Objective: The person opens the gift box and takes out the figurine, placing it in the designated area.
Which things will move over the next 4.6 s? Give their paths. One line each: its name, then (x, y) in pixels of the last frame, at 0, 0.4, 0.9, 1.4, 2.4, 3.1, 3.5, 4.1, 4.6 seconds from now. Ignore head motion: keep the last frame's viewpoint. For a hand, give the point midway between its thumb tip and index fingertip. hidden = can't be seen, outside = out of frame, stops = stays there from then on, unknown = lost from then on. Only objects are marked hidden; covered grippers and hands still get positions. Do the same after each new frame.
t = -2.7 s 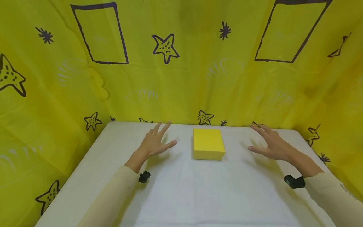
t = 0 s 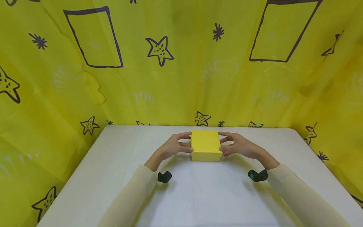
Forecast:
yellow box lid: (206, 143) (206, 142) (206, 142) (206, 141) (207, 136) (206, 131) (206, 127) (205, 121) (205, 120)
left hand: (195, 142) (195, 142) (196, 141) (196, 140) (196, 136) (195, 132) (195, 129) (194, 119) (193, 113)
right hand: (222, 141) (222, 141) (222, 140) (221, 139) (223, 134) (223, 130) (224, 127) (223, 118) (224, 112)

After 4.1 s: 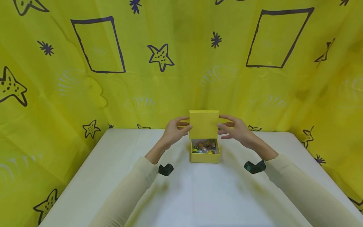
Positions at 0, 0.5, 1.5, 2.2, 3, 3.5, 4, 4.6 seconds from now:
yellow box lid: (204, 124) (204, 123) (205, 124) (202, 128) (199, 134) (190, 135) (178, 138) (163, 144)
left hand: (194, 122) (192, 116) (193, 125) (191, 133) (186, 136) (177, 139) (166, 141) (151, 148)
right hand: (222, 121) (223, 116) (222, 124) (221, 130) (216, 136) (207, 138) (195, 139) (180, 146)

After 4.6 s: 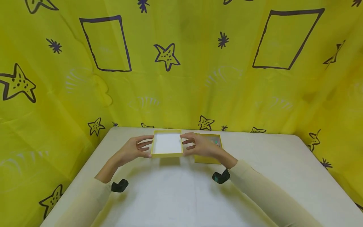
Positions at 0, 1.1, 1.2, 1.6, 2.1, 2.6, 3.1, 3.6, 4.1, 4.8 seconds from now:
yellow box lid: (167, 144) (154, 150) stops
left hand: (155, 147) (143, 153) (143, 153) (143, 153) (143, 155) (143, 155) (142, 148) (147, 141) (155, 136) (166, 137)
right hand: (184, 145) (169, 153) (168, 153) (168, 154) (168, 154) (168, 154) (167, 152) (171, 145) (180, 141) (197, 140)

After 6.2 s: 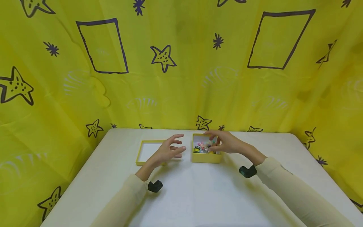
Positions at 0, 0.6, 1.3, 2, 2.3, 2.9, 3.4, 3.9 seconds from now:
left hand: (188, 142) (195, 141) (197, 145) stops
right hand: (209, 143) (210, 146) (209, 149) (209, 151) (209, 152) (209, 152) (210, 150) (212, 145)

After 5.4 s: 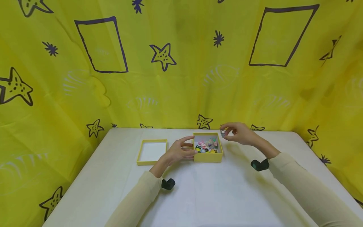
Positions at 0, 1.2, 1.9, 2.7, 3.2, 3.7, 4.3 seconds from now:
small grey-white figurine: (223, 134) (241, 134) (243, 137) stops
right hand: (225, 135) (243, 136) (245, 139) stops

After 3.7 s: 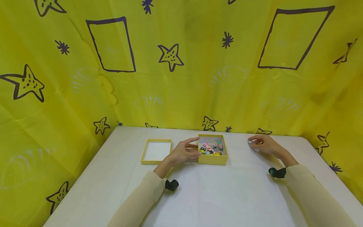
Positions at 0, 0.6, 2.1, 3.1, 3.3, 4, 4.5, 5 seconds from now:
right hand: (252, 144) (252, 144) (254, 144) (247, 138) stops

